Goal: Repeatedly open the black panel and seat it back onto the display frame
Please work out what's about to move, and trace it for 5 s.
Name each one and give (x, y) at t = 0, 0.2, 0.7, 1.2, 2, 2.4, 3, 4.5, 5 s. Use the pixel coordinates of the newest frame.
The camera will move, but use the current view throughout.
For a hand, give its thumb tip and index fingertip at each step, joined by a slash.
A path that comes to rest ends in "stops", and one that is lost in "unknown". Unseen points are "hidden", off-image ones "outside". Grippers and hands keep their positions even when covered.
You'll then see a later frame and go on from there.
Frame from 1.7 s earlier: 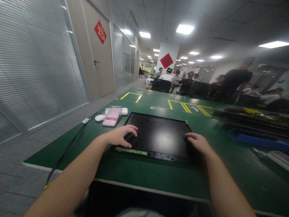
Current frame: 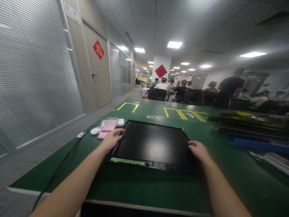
flat black panel: (153, 142) (153, 141) (153, 142) (152, 141) (153, 140) (154, 137) (154, 131) hidden (210, 137)
left hand: (126, 136)/(125, 131) (126, 136)/(125, 131) (129, 137)/(128, 132) (128, 138)/(128, 132) (128, 136)/(128, 129) (127, 132)/(128, 124) (119, 126)/(121, 120) (128, 142)/(129, 137) (128, 143)/(129, 138)
right hand: (190, 146)/(187, 144) (190, 146)/(187, 144) (190, 146)/(187, 144) (189, 146)/(187, 143) (189, 145)/(187, 143) (190, 142)/(189, 140) (193, 135)/(189, 131) unknown

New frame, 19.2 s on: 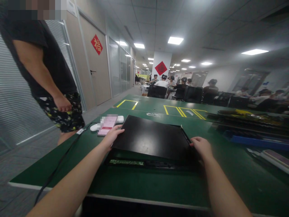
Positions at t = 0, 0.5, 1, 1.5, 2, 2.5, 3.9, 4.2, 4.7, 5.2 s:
left hand: (126, 130)/(125, 126) (126, 132)/(127, 127) (126, 135)/(126, 132) (126, 138)/(124, 138) (126, 138)/(123, 138) (125, 138)/(123, 138) (131, 160)/(140, 146) (131, 159)/(141, 147) (132, 157)/(141, 147) (121, 136)/(123, 133)
right hand: (192, 140)/(191, 141) (192, 140)/(191, 141) (193, 140)/(191, 141) (193, 140)/(190, 141) (192, 140)/(191, 141) (193, 140)/(191, 141) (183, 144)/(179, 140) (183, 144)/(179, 140) (183, 144)/(179, 140) (190, 141)/(187, 139)

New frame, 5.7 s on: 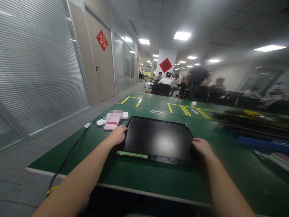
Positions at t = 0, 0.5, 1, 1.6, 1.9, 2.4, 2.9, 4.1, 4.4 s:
left hand: (124, 133)/(130, 131) (123, 132)/(128, 129) (134, 143)/(135, 126) (133, 152)/(139, 133) (133, 152)/(140, 133) (129, 150)/(137, 133) (126, 150)/(137, 133) (128, 133)/(130, 130) (126, 133)/(130, 132)

